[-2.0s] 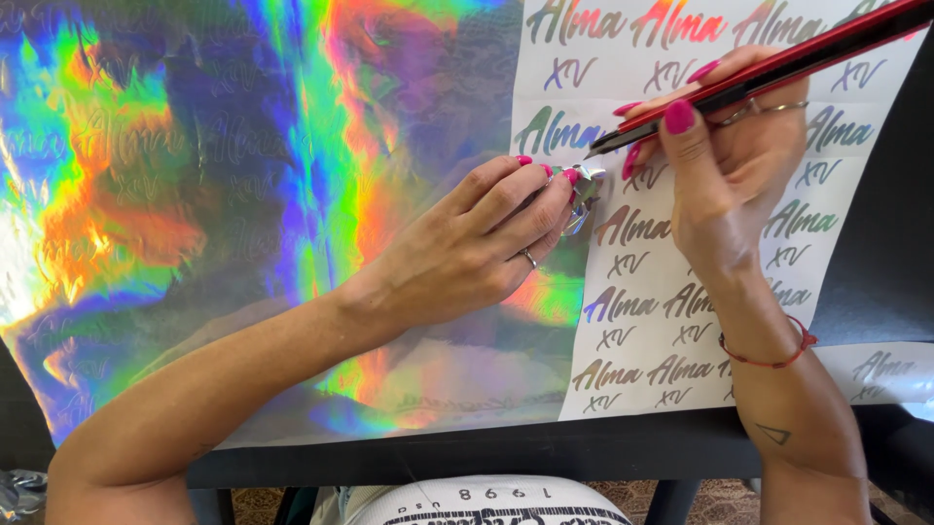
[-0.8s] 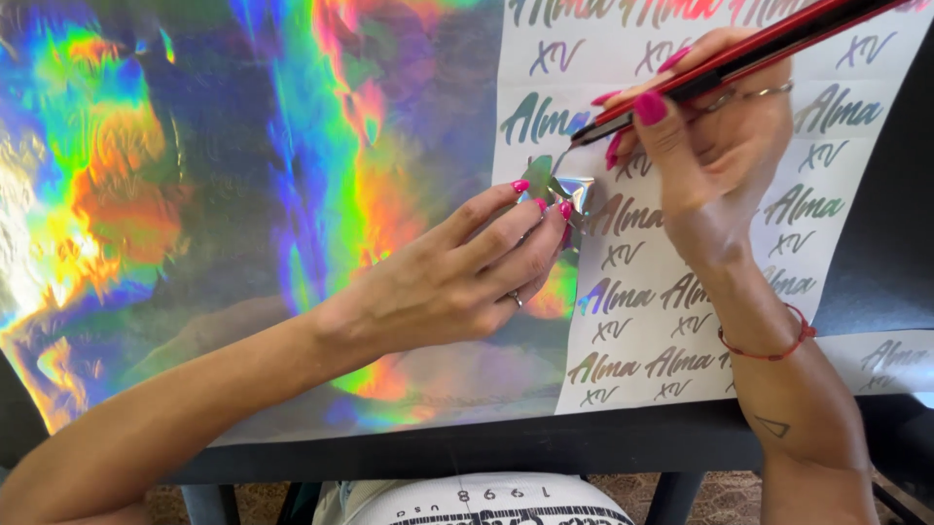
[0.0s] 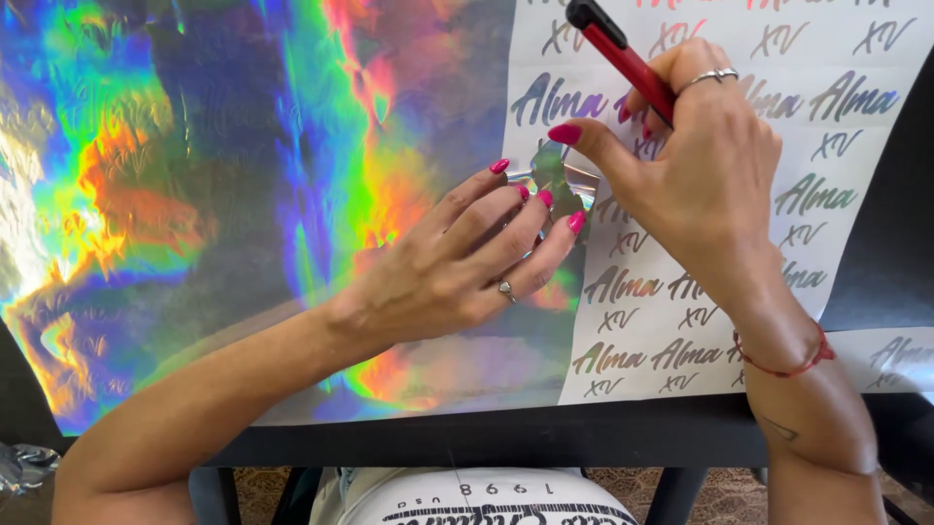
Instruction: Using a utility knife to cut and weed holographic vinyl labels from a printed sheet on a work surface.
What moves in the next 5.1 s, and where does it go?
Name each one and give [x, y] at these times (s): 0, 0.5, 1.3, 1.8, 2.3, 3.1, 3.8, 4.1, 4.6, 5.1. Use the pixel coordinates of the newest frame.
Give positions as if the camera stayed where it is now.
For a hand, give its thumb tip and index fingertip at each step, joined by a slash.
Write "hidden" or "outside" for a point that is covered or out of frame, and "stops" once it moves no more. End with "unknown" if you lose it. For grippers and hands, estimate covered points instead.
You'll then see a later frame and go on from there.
red and black utility knife: [635, 70] [615, 54] [588, 60] [558, 58] [547, 62] [605, 53] [591, 90] [657, 36] [590, 73] [570, 98]
left hand: [538, 233]/[567, 223] [552, 251]/[571, 223] [578, 222]/[581, 202] [563, 252]/[584, 215] [569, 274]/[585, 224] [557, 219]/[554, 210] [523, 192]/[514, 194] [529, 198]/[553, 149] [539, 203]/[551, 182] [547, 211]/[549, 217]
right hand: [558, 118]/[653, 115] [532, 133]/[635, 90] [536, 141]/[618, 97] [534, 141]/[591, 80] [540, 140]/[587, 81] [583, 123]/[641, 99] [579, 134]/[634, 107] [607, 93]/[648, 89] [542, 125]/[627, 103] [541, 125]/[610, 104]

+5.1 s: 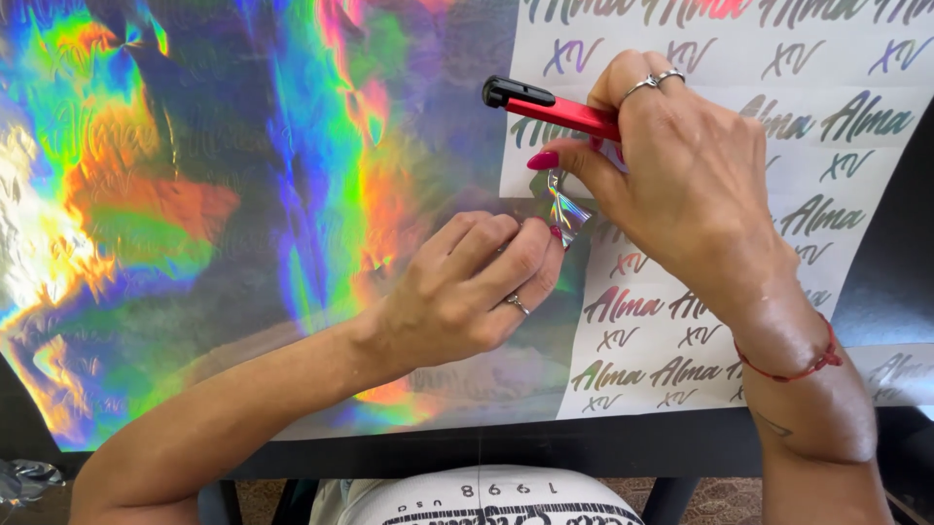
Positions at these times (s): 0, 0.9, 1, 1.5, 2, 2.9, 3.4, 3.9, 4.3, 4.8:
red and black utility knife: [572, 114] [573, 110] [571, 112] [571, 107] [569, 118] [573, 113] [717, 76] [740, 159] [736, 151] [712, 206]
crumpled holographic vinyl scrap: [563, 213] [572, 225] [573, 224] [567, 225] [559, 246] [609, 431] [619, 524] [401, 314] hidden hidden
left hand: [546, 240]/[548, 245] [558, 256]/[552, 258] [557, 255]/[552, 260] [556, 258]/[548, 259] [553, 274]/[547, 269] [568, 429]/[576, 451] outside [440, 280]/[413, 283] [489, 262]/[486, 254] [477, 228]/[456, 234]
right hand: [542, 142]/[613, 120] [549, 143]/[608, 120] [553, 143]/[616, 124] [554, 158]/[617, 120] [554, 162]/[609, 124] [548, 155]/[614, 120] [676, 61]/[754, 117] [733, 179]/[716, 124] [695, 165]/[716, 136] [649, 223]/[663, 178]

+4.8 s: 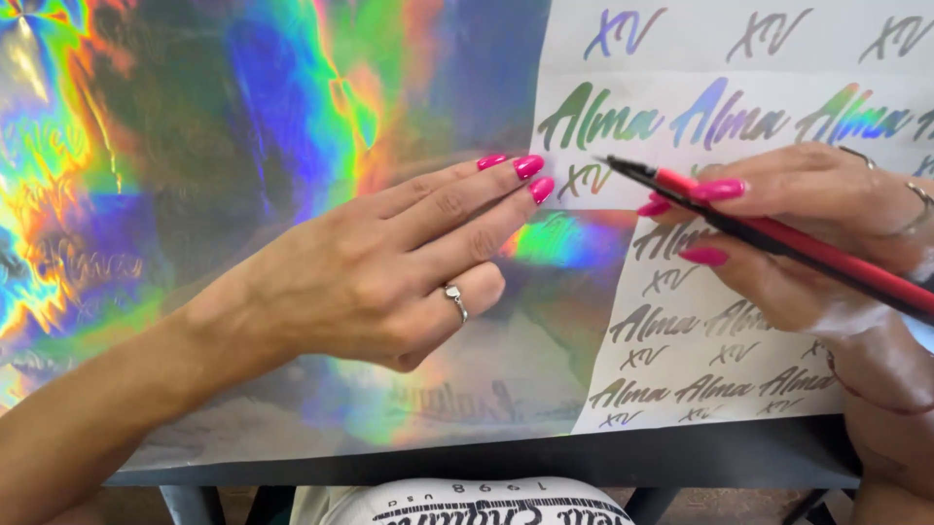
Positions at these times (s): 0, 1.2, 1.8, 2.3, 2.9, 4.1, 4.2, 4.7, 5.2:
red and black utility knife: [773, 236] [740, 259] [743, 259] [813, 179] [564, 366] [560, 348] [563, 348] [558, 344] [546, 352]
left hand: [486, 277]/[458, 272] [493, 283]/[475, 259] [482, 279]/[467, 262] [493, 278]/[497, 254] [466, 277]/[490, 260] [512, 300]/[538, 230] [511, 298]/[534, 232] [503, 289]/[522, 243] [517, 301]/[505, 258]
right hand: [689, 248]/[713, 198] [661, 255]/[658, 232] [662, 256]/[653, 226] [779, 182]/[781, 157] [555, 306]/[571, 326] [551, 295]/[561, 305] [553, 298]/[565, 306] [550, 288]/[559, 302] [545, 292]/[551, 305]

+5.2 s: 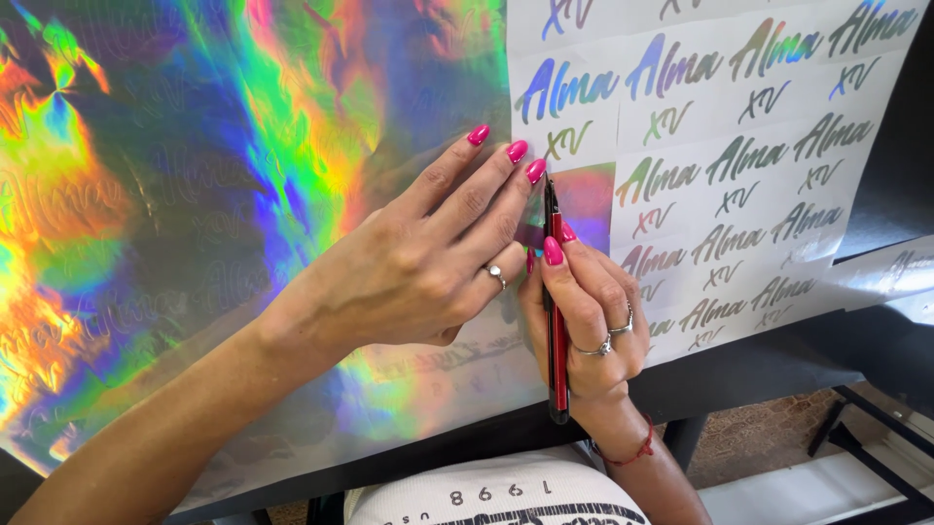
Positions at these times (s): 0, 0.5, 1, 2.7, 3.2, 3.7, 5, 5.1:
red and black utility knife: [556, 299] [628, 348] [854, 364] [793, 302] [788, 299] [784, 310] [853, 254] [819, 216]
crumpled holographic vinyl scrap: hidden [463, 292] [474, 213] hidden [551, 173] hidden hidden hidden
left hand: [523, 256]/[504, 225] [489, 267]/[470, 267] [548, 259]/[559, 168] [569, 213]/[559, 213] [508, 189]/[542, 186] unknown
right hand: [543, 249]/[552, 256] [605, 320]/[640, 328] [851, 362]/[889, 335] [764, 312]/[749, 252] [753, 310]/[739, 253] [749, 317]/[734, 265] [837, 264]/[817, 230] [848, 220]/[792, 187]

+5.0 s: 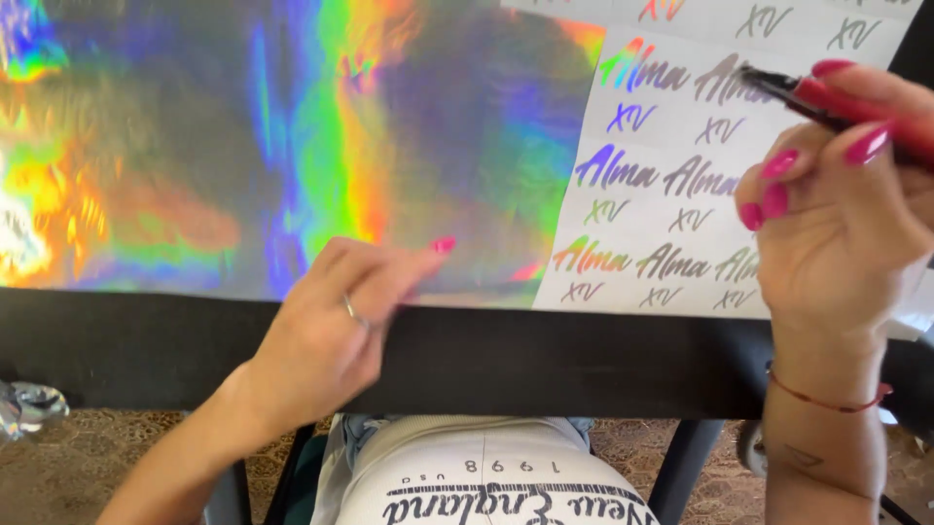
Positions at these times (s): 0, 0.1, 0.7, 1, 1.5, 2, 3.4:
red and black utility knife: [854, 112] [824, 72] [757, 24] outside [699, 5] [688, 5] [532, 189]
left hand: [390, 299]/[434, 253] [448, 308]/[452, 253] [440, 284]/[455, 250] [445, 302]/[451, 252] [394, 142]/[454, 70] [464, 126]/[509, 79] [429, 78]/[496, 46]
right hand: [836, 124]/[820, 88] [855, 58]/[800, 50] outside/[761, 0] outside outside outside [523, 159]/[546, 155]

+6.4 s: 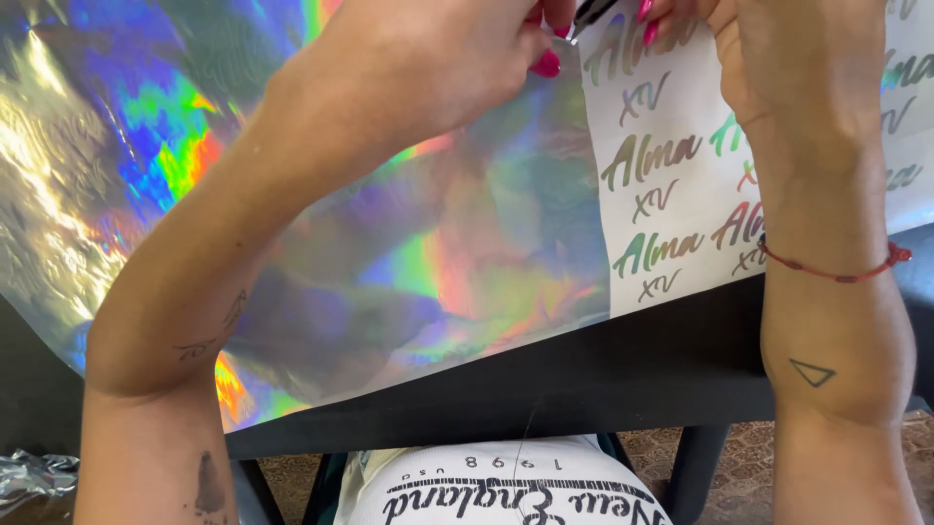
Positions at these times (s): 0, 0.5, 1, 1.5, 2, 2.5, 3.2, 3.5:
red and black utility knife: hidden hidden [561, 197] [549, 200] [538, 204] [535, 213] stops
thin holographic vinyl strip: hidden [558, 29] [572, 49] [585, 68] [579, 74] [578, 81] [579, 76] [584, 81]

